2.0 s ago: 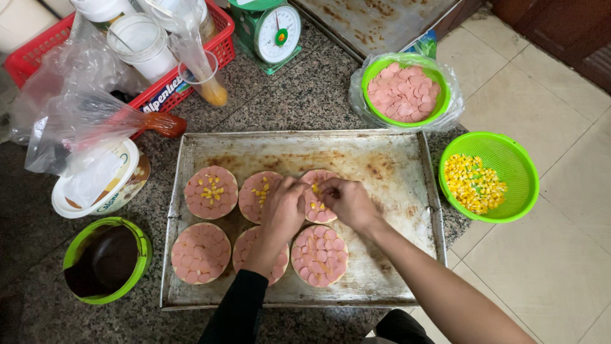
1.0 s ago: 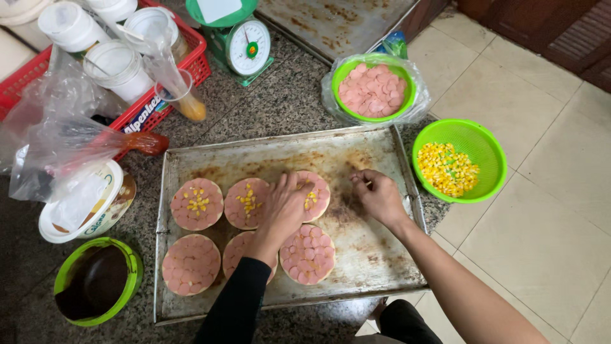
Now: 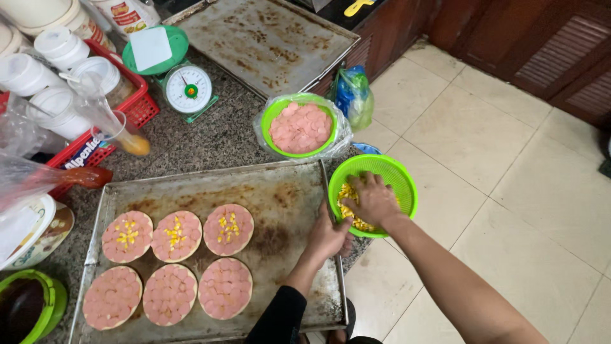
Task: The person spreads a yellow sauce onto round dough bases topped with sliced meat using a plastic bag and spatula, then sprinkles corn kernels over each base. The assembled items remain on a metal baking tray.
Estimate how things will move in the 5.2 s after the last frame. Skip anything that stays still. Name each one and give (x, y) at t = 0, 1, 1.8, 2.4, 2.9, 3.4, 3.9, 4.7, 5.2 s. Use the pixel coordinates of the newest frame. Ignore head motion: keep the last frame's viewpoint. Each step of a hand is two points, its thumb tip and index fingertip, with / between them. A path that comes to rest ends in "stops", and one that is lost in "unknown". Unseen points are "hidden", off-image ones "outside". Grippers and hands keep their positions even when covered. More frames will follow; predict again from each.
handful of corn kernels: hidden (367, 188) (148, 282) (112, 294) (113, 295) (108, 298) (104, 298) stops
left hand: (349, 219)/(335, 197) (313, 221)/(299, 199) (122, 301)/(116, 286) (72, 307)/(80, 295) (73, 304)/(76, 303) (61, 309)/(71, 297) (59, 311)/(64, 303) (121, 298)/(127, 289) (290, 243)/(289, 216)
right hand: (345, 205)/(353, 179) (361, 170)/(356, 181) (133, 271)/(122, 279) (121, 290)/(126, 285) (111, 283)/(113, 283) (115, 282)/(115, 279) (114, 286)/(116, 282) (167, 260)/(151, 276) (356, 211)/(344, 216)

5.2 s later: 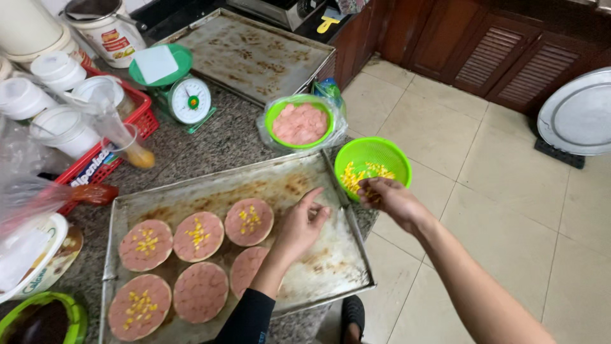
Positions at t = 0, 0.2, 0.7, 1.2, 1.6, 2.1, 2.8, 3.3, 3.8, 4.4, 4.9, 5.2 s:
handful of corn kernels: hidden hidden hidden hidden (368, 172) (319, 197) (214, 281) (202, 298) (198, 296) stops
left hand: (327, 211)/(321, 190) (355, 197)/(338, 179) (358, 191)/(346, 183) (354, 193)/(337, 181) (342, 193)/(324, 183) (319, 206)/(307, 191) (193, 288)/(189, 275) (176, 286)/(178, 278) (165, 305)/(169, 297) (160, 312)/(168, 296) (164, 314)/(167, 300) (166, 307)/(168, 297)
right hand: (374, 180)/(363, 188) (380, 168)/(374, 173) (359, 193)/(372, 175) (360, 159)/(367, 172) (367, 164)/(363, 168) (323, 174)/(306, 190) (207, 281)/(203, 278) (197, 276)/(196, 279) (205, 286)/(199, 284) (196, 289)/(195, 283) (200, 285)/(199, 282) (202, 284)/(210, 285)

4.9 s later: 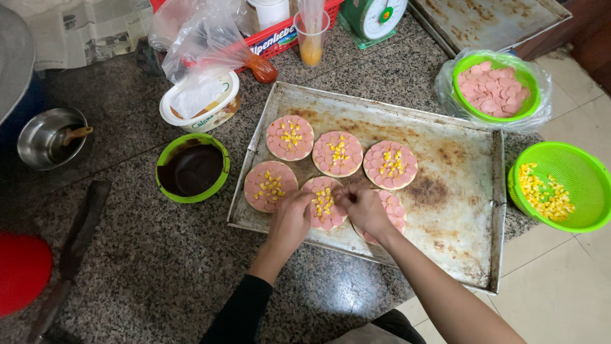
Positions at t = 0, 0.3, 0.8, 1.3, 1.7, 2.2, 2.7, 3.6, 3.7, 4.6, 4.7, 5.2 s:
handful of corn kernels: hidden hidden hidden hidden hidden (546, 177) (534, 182) (378, 217) stops
left hand: (308, 205)/(314, 195) (311, 200)/(315, 192) (398, 167)/(400, 159) (528, 196)/(511, 173) (523, 192)/(515, 184) (526, 185)/(501, 161) (496, 181)/(492, 169) (391, 220)/(396, 209) (388, 220)/(392, 211) (375, 222)/(382, 217) (370, 219)/(379, 213) (377, 221)/(388, 206)
right hand: (339, 197)/(336, 194) (339, 197)/(341, 201) (478, 176)/(461, 181) (550, 175)/(542, 171) (521, 185)/(524, 182) (548, 165)/(540, 169) (541, 163)/(529, 170) (385, 218)/(379, 218) (389, 220)/(386, 220) (395, 224)/(388, 215) stops

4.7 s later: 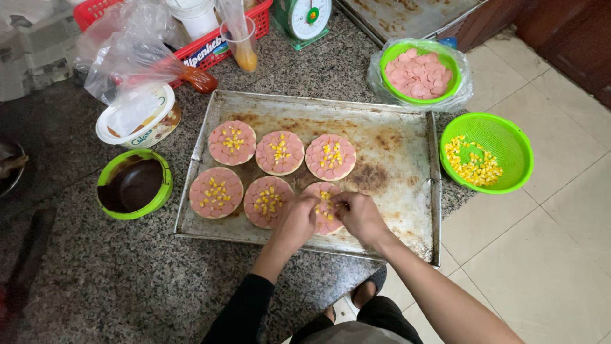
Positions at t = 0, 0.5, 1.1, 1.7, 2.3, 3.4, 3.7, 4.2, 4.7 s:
left hand: (312, 209)/(320, 202) (317, 210)/(326, 194) (311, 212)/(318, 200) (317, 201)/(323, 193) (314, 199)/(315, 196) (377, 172)/(365, 175) (433, 170)/(418, 173) (464, 161)/(456, 150) (388, 90)/(378, 83)
right hand: (340, 208)/(335, 203) (343, 207)/(334, 200) (337, 207)/(334, 202) (340, 207)/(335, 201) (347, 206)/(341, 198) (455, 166)/(440, 169) (525, 140)/(497, 146) (541, 141)/(545, 135) (494, 88)/(497, 83)

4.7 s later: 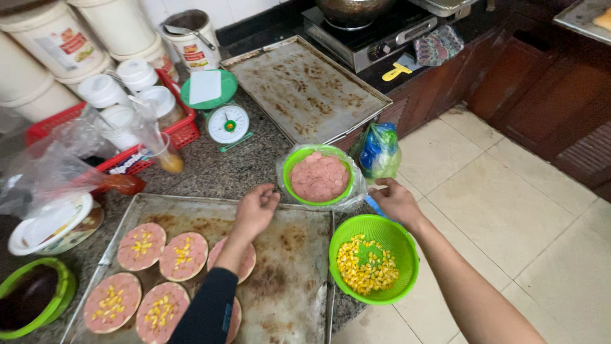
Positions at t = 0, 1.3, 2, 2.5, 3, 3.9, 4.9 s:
clear plastic bag: (321, 178) (310, 165) (311, 162) (315, 161) (325, 153) (321, 164) (316, 166)
left hand: (277, 195)/(271, 187) (279, 162)/(272, 153) (278, 173)/(268, 167) (274, 159)/(269, 158) (325, 146)/(321, 110) (326, 142)/(328, 135) (313, 154)/(313, 155)
right hand: (371, 191)/(380, 183) (338, 161)/(342, 148) (343, 137)/(343, 127) (351, 133)/(345, 124) (334, 124)/(322, 122) (313, 156)/(307, 162) (312, 144)/(303, 140)

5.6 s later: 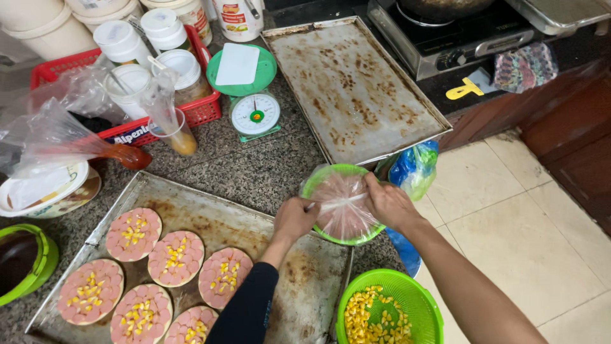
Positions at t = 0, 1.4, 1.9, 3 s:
green bowl of sliced meat: (344, 204) (391, 315) (358, 257) (258, 160)
clear plastic bag: (342, 203) (391, 313) (356, 254) (258, 158)
green colander of corn: (389, 313) (389, 325) (356, 265) (256, 172)
left hand: (319, 206)/(316, 205) (357, 310)/(341, 277) (318, 268)/(318, 252) (222, 224)/(224, 212)
right hand: (368, 197)/(368, 182) (438, 341)/(427, 331) (427, 315)/(414, 290) (349, 307)/(358, 298)

